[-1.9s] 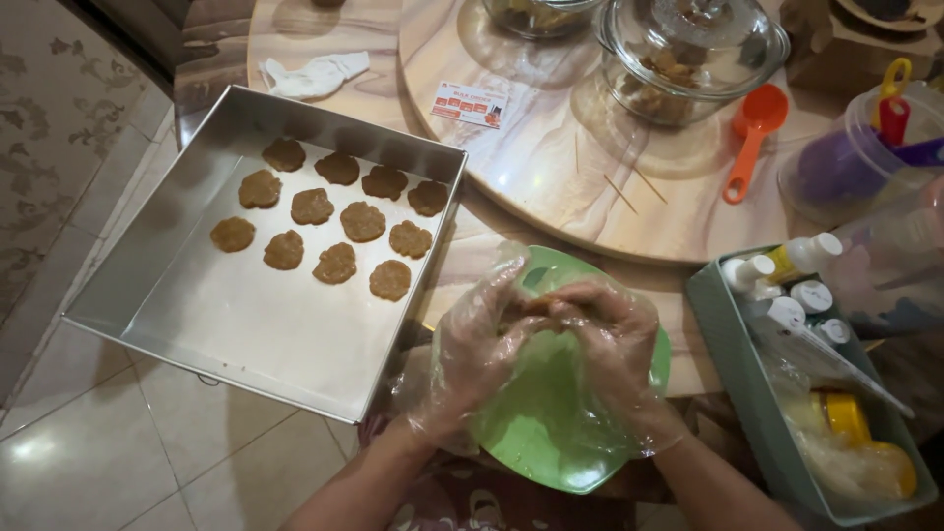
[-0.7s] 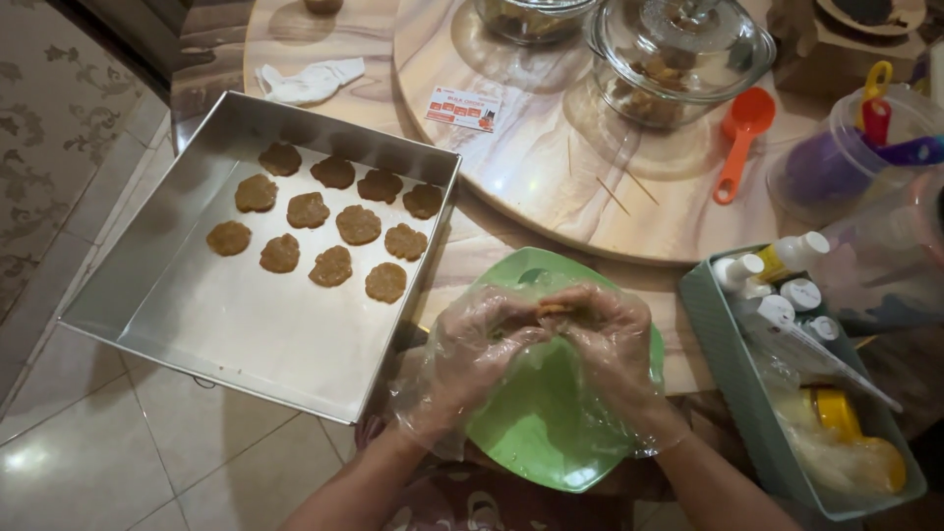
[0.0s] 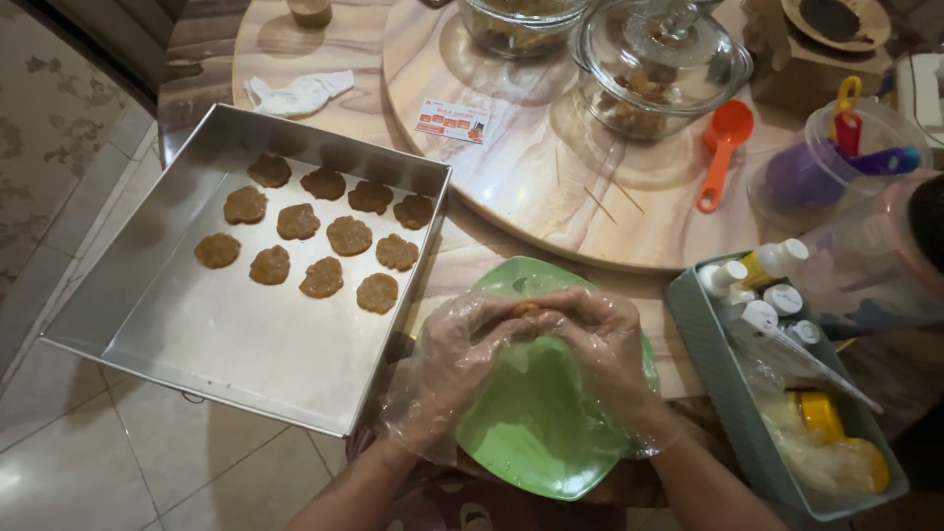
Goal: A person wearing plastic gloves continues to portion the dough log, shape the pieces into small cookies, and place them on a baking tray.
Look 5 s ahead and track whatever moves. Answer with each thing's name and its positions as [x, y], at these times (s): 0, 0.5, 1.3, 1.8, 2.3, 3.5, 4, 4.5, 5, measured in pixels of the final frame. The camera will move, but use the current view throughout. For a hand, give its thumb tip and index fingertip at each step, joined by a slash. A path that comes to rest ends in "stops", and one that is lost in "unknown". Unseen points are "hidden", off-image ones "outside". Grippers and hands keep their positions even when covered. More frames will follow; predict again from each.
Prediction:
brown cookie dough piece: [525, 310] [527, 326] [524, 312] [526, 303] [498, 301] [518, 320] [523, 318] [518, 332] [506, 339]
left hand: [527, 327]/[523, 310] [520, 323]/[529, 315] [517, 312]/[513, 299] [502, 320]/[498, 279] [502, 317]/[506, 295] [490, 302]/[512, 305] [495, 305]/[511, 315] [510, 317]/[519, 312] [492, 336]/[505, 323]
right hand: [529, 320]/[530, 307] [523, 315]/[527, 309] [526, 309]/[519, 303] [523, 314]/[516, 287] [555, 288]/[532, 278] [505, 318]/[494, 310] [498, 334]/[492, 320] [510, 304]/[499, 307] [520, 345]/[486, 272]

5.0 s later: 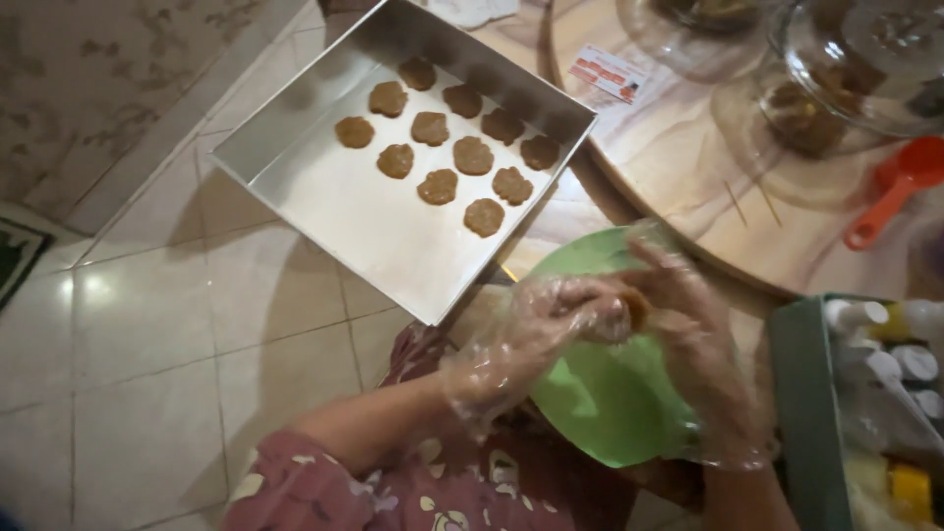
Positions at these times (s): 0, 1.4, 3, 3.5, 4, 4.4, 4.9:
brown cookie dough piece: [631, 308] [463, 266] hidden [508, 256] stops
brown cookie dough piece: hidden [579, 294] [652, 268] [702, 298] [692, 288] [685, 282] [676, 274]
left hand: [628, 299]/[637, 293] [465, 266]/[465, 257] [451, 288]/[478, 252] [650, 331]/[688, 293] [652, 291]/[665, 288] [645, 291]/[656, 289] [632, 281]/[644, 281]
right hand: [661, 316]/[629, 237] [590, 306]/[586, 280] [697, 236]/[637, 239] [733, 251]/[700, 283] [697, 257]/[690, 266] [736, 248]/[693, 300] [687, 275]/[659, 258]

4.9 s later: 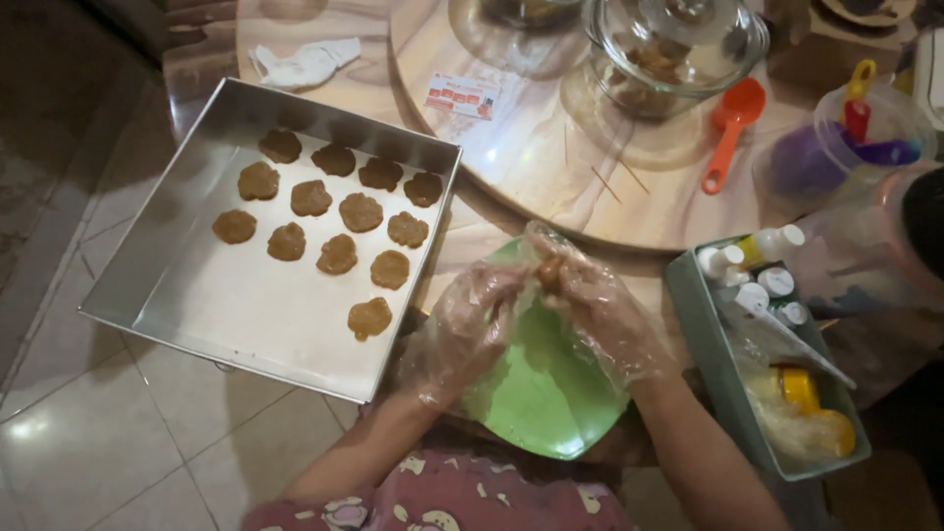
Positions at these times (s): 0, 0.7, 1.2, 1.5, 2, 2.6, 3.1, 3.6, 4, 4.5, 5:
brown cookie dough piece: [550, 273] [540, 285] [533, 294] [535, 317] [537, 348] [553, 340] [542, 349] [538, 362] [538, 356] [533, 350] [542, 349]
left hand: [512, 295]/[521, 292] [521, 305]/[534, 301] [504, 306]/[514, 299] [524, 324]/[521, 314] [540, 354]/[547, 344] [540, 351]/[534, 344] [533, 359]/[523, 350] [505, 377]/[530, 363] [503, 371]/[527, 345] [473, 383]/[516, 341] [480, 374]/[506, 356]
right hand: [558, 273]/[532, 261] [592, 257]/[581, 322] [535, 307]/[523, 287] [535, 331]/[537, 322] [562, 356]/[540, 341] [548, 354]/[552, 339] [552, 348]/[546, 343] [552, 394]/[541, 358] [558, 382]/[543, 346] [526, 388]/[537, 382] [566, 381]/[557, 360]

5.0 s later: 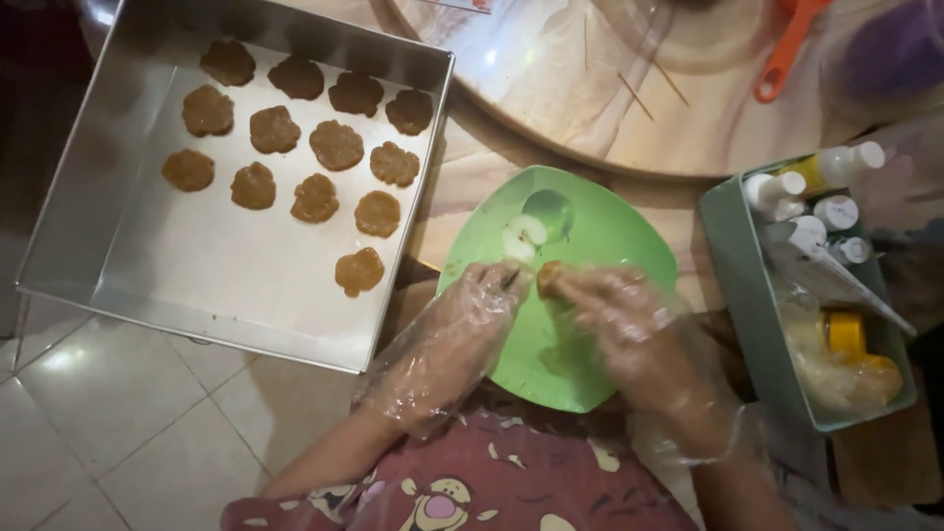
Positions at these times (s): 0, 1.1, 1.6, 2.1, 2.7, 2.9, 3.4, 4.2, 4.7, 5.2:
brown cookie dough piece: [552, 280] [556, 285] [550, 284] [547, 293] [558, 304] [555, 291] [543, 284] [550, 299] [547, 297] [541, 293]
left hand: [483, 312]/[511, 290] [492, 309]/[518, 281] [516, 309]/[548, 294] [505, 316]/[535, 292] [526, 342]/[548, 293] [488, 323]/[530, 290] [479, 303]/[508, 276] [496, 334]/[524, 312] [490, 323]/[515, 312] [485, 316]/[510, 308]
right hand: [579, 315]/[569, 291] [602, 290]/[587, 277] [575, 320]/[564, 302] [572, 313]/[555, 289] [561, 338]/[559, 304] [595, 315]/[580, 287] [572, 299]/[552, 285] [601, 299]/[593, 296] [593, 312]/[575, 299] [572, 317]/[554, 305]

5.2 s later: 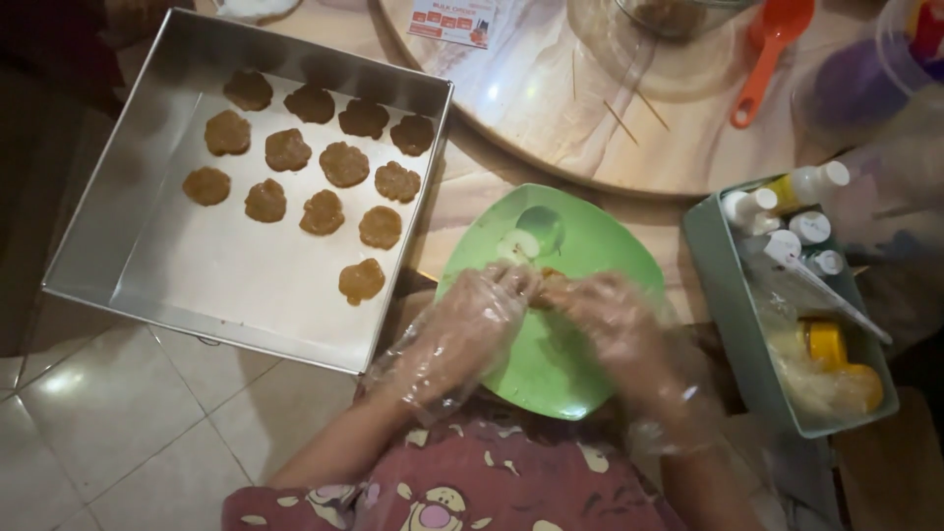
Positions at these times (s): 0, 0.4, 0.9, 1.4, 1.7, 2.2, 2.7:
left hand: [491, 310]/[515, 303] [494, 319]/[522, 297] [499, 301]/[521, 282] [499, 319]/[535, 305] [475, 313]/[511, 302] [481, 298]/[495, 284] [502, 296]/[500, 288]
right hand: [574, 312]/[556, 301] [560, 303]/[545, 295] [552, 288]/[544, 284] [577, 314]/[564, 295] [575, 331]/[554, 315] [552, 304]/[543, 280] [522, 277]/[533, 275]

